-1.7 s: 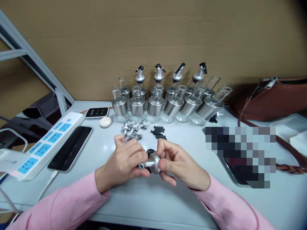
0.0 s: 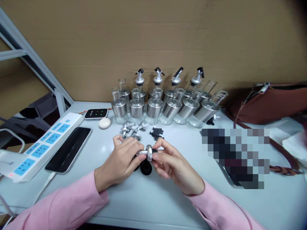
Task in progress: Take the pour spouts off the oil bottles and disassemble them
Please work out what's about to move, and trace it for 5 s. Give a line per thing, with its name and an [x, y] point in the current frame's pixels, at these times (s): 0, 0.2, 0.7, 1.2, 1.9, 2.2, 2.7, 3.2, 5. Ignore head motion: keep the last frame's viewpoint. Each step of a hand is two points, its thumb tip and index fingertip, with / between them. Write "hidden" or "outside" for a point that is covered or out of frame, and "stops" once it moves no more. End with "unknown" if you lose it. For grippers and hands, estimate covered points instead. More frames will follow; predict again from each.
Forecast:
silver pour spout: [148, 153] [147, 156] [146, 161] [145, 162] [144, 160] [137, 150] [126, 131] [127, 133] hidden
black rubber stopper: [154, 153] [154, 156] [152, 162] [150, 164] [150, 162] [147, 158] [147, 148] [144, 148] [142, 153]
left hand: [144, 153]/[143, 154] [146, 158]/[143, 159] [143, 156]/[134, 164] [143, 155]/[132, 166] [142, 155]/[131, 163] [130, 132]/[121, 149] [131, 132]/[131, 127] [137, 141]/[137, 128] [130, 131]/[131, 124]
right hand: [151, 154]/[157, 151] [151, 157]/[155, 153] [148, 161]/[159, 162] [150, 169]/[151, 174] [149, 153]/[156, 160] [149, 161]/[158, 162] [151, 150]/[144, 145] [150, 146]/[142, 144] unknown

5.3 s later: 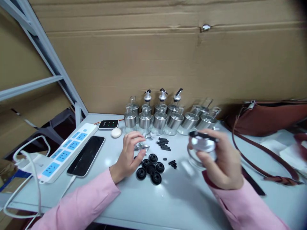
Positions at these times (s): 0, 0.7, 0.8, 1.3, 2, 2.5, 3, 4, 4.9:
glass oil bottle with steel sleeve: [201, 152] [181, 154] [181, 154] [184, 156] [197, 142] [191, 131] [189, 122] stops
silver pour spout: [203, 142] [160, 155] [159, 155] [159, 157] [157, 152] [158, 153] [157, 153] [155, 159] [152, 169]
black spout lever: [202, 135] [153, 156] [153, 156] [152, 157] [151, 155] [152, 156] [153, 156] [155, 150] [157, 164]
black rubber stopper: hidden hidden hidden hidden [163, 154] [163, 153] [161, 159] [157, 170] hidden
glass oil bottle with steel sleeve: [189, 121] [189, 121] [189, 121] [189, 121] [189, 121] [190, 118] [190, 111] [187, 111] [187, 111]
left hand: [143, 149]/[145, 140] [154, 158]/[152, 157] [154, 159]/[152, 155] [151, 159]/[151, 156] [151, 157]/[149, 155] [151, 158]/[150, 155] [153, 158]/[154, 153] [157, 170]/[151, 162] [163, 178]/[151, 174]
right hand: [195, 151]/[197, 135] [160, 163]/[156, 148] [159, 162]/[156, 149] [156, 167]/[155, 150] [200, 128]/[205, 119] [195, 129]/[195, 122] [193, 132]/[186, 126] [162, 158]/[159, 157] [153, 170]/[155, 156]

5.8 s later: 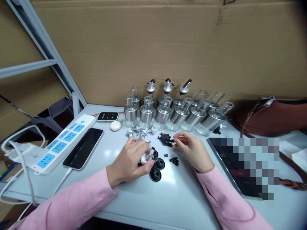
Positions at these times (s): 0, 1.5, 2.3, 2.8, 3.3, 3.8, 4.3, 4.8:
silver pour spout: [146, 157] [143, 150] [144, 150] [144, 150] [144, 150] [152, 155] [156, 158] [156, 162]
small black spout cap: [153, 150] [168, 148] [172, 156] hidden hidden hidden hidden hidden
small black spout cap: [166, 155] [166, 155] [166, 155] [169, 148] [173, 154] hidden hidden hidden
left hand: [150, 157]/[150, 157] [148, 149]/[146, 149] [149, 150]/[147, 149] [148, 150]/[147, 148] [149, 150]/[148, 150] [153, 158]/[152, 155] [159, 164]/[151, 157] [155, 159]/[145, 167]
right hand: [174, 138]/[174, 140] [170, 144]/[171, 153] [171, 151]/[170, 155] [169, 148]/[168, 151] [173, 150]/[172, 155] [161, 155]/[150, 151] [161, 155]/[162, 155] [160, 154]/[167, 162]

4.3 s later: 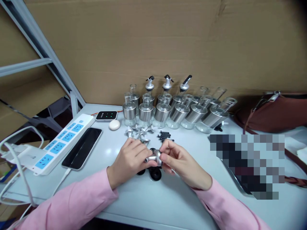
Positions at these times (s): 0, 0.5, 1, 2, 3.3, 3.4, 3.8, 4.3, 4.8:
silver pour spout: [155, 157] [154, 162] [152, 166] [151, 156] [130, 132] [128, 125] [130, 130] stops
black rubber stopper: [161, 158] [160, 164] [157, 168] [157, 158] [162, 152] [166, 149] [165, 141] [155, 152] [153, 155]
left hand: [158, 164]/[150, 157] [153, 159]/[144, 167] [151, 157]/[136, 164] [149, 156]/[141, 158] [130, 123]/[123, 138] [124, 119]/[122, 133] [133, 129]/[132, 130] [134, 131]/[133, 130] [133, 131]/[134, 132]
right hand: [159, 154]/[162, 154] [159, 154]/[166, 161] [153, 165]/[166, 167] [155, 153]/[160, 158] [163, 156]/[161, 161] [167, 152]/[166, 156] [167, 147]/[166, 145] [163, 155]/[150, 154] [158, 159]/[149, 154]

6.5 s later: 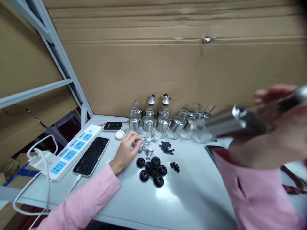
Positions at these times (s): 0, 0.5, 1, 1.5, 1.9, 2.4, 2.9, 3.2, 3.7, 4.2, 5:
glass oil bottle with steel sleeve: [230, 123] [186, 146] [188, 160] [186, 161] [196, 144] [191, 142] [183, 132] [180, 130] [178, 125] stops
silver pour spout: [301, 95] [186, 144] [167, 155] [160, 160] [160, 155] [159, 154] [159, 154] [160, 154] [156, 153] [156, 158] [154, 164]
black spout lever: [183, 113] [181, 143] [161, 155] [153, 157] [151, 153] [151, 151] [150, 151] [151, 151] [152, 152] [154, 153] [161, 162]
glass oil bottle with steel sleeve: [176, 126] [176, 126] [176, 126] [176, 126] [176, 126] [176, 126] [176, 122] [176, 120] [175, 116] stops
left hand: [141, 141]/[142, 143] [146, 148]/[148, 149] [151, 156]/[161, 150] [150, 154]/[153, 156] [154, 155]/[150, 153] [152, 153]/[150, 152] [152, 153]/[149, 151] [153, 153]/[151, 152] [151, 153]/[155, 148] [150, 154]/[157, 150] [157, 169]/[154, 171]
right hand: outside/[281, 88] [180, 151]/[181, 139] [164, 160]/[164, 152] [159, 166]/[159, 152] [178, 144]/[183, 134] [190, 134]/[201, 122] [187, 136]/[190, 126] [185, 137]/[183, 129] [181, 140]/[179, 127] [160, 159]/[158, 155] [159, 164]/[156, 153]

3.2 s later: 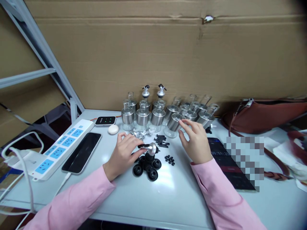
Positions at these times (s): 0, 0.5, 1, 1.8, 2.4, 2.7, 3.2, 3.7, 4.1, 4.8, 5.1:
silver pour spout: [152, 149] [148, 148] [147, 153] [145, 160] [139, 156] [140, 157] [144, 159] [146, 158] [147, 157] [138, 150] [139, 150]
black spout lever: [143, 146] [145, 146] [147, 148] [153, 157] [168, 137] [164, 142] hidden hidden hidden hidden hidden
small black spout cap: hidden hidden hidden hidden [145, 147] [146, 151] [151, 156] [152, 156] [152, 156] [168, 145] [169, 147]
left hand: [145, 148]/[144, 146] [144, 147]/[148, 142] [143, 149]/[150, 145] [150, 164]/[146, 166] [140, 157]/[144, 154] [145, 155]/[143, 156] [150, 162]/[149, 162] [152, 160]/[149, 161] [152, 158]/[147, 163] [143, 150]/[143, 151] [143, 150]/[143, 151]
right hand: [180, 130]/[178, 122] [176, 133]/[173, 120] [153, 153]/[151, 149] [151, 159]/[148, 148] [173, 135]/[172, 137] [169, 138]/[166, 137] [151, 158]/[146, 157] [154, 156]/[150, 156] [153, 156]/[148, 156] [169, 146]/[170, 150] [170, 147]/[169, 150]

